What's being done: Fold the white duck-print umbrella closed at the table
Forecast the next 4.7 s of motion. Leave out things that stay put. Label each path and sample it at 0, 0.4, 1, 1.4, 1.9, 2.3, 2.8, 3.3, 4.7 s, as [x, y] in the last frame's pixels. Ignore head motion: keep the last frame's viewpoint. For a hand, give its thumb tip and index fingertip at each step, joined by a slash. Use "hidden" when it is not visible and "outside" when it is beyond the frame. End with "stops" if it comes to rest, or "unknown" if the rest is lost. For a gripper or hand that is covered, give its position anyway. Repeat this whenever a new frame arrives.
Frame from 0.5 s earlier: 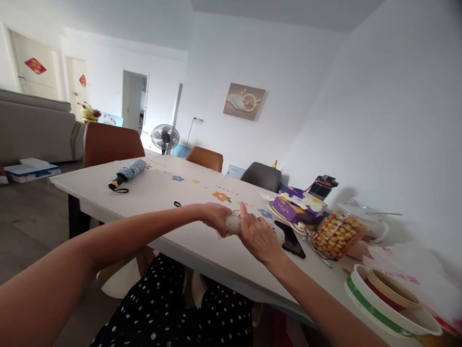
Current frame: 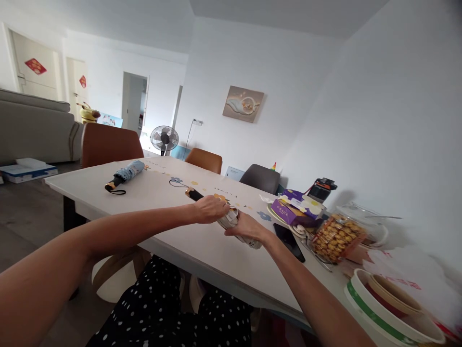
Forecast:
white duck-print folding umbrella: [228, 217] [225, 217] [222, 219] [223, 219] [225, 227] [224, 227] [225, 229] [234, 214] [222, 212]
left hand: [221, 211]/[223, 211] [213, 225]/[216, 216] [209, 229]/[210, 221] [209, 227]/[210, 221] [209, 232]/[214, 223] [210, 230]/[216, 215] [210, 225]/[224, 221] [222, 229]/[227, 221] [223, 216]/[212, 217]
right hand: [226, 232]/[229, 218] [230, 221]/[228, 215] [217, 221]/[220, 215] [230, 208]/[225, 209] [224, 203]/[217, 205] unknown

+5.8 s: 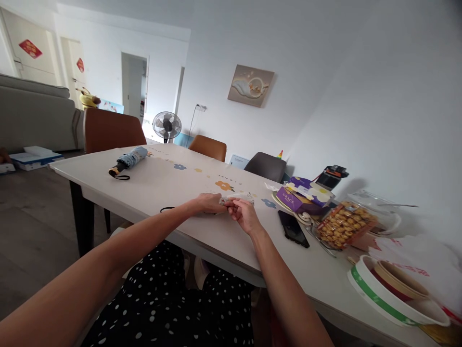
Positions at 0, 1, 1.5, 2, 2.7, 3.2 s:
white duck-print folding umbrella: [226, 202] [232, 200] [217, 193] [228, 194] [242, 200] [238, 195]
left hand: [229, 208]/[220, 204] [231, 205]/[222, 202] [211, 183]/[220, 195] unknown
right hand: [233, 202]/[231, 199] [259, 195]/[265, 193] [230, 197]/[228, 199] [237, 193]/[230, 196] [248, 194]/[245, 197] [243, 197]/[243, 198]

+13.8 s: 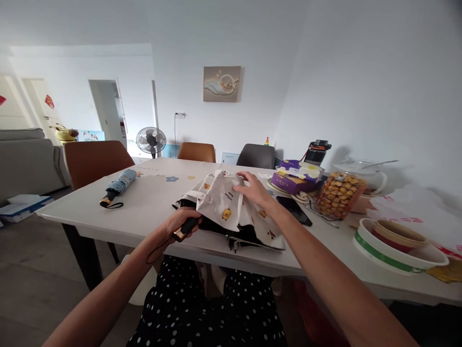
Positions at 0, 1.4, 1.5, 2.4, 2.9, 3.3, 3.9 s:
white duck-print folding umbrella: [225, 205] [219, 202] [218, 201] [219, 198] [208, 199] [215, 199] [214, 197]
left hand: [201, 214]/[201, 219] [209, 207]/[212, 209] [208, 204]/[214, 208] [219, 214]/[217, 218] [216, 210]/[217, 217] [216, 209]/[218, 212] [207, 205]/[208, 207]
right hand: [234, 188]/[235, 178] [223, 204]/[212, 200] [223, 206]/[211, 200] [190, 198]/[192, 192] [199, 181]/[196, 173] [224, 205]/[214, 207] [249, 184]/[248, 180]

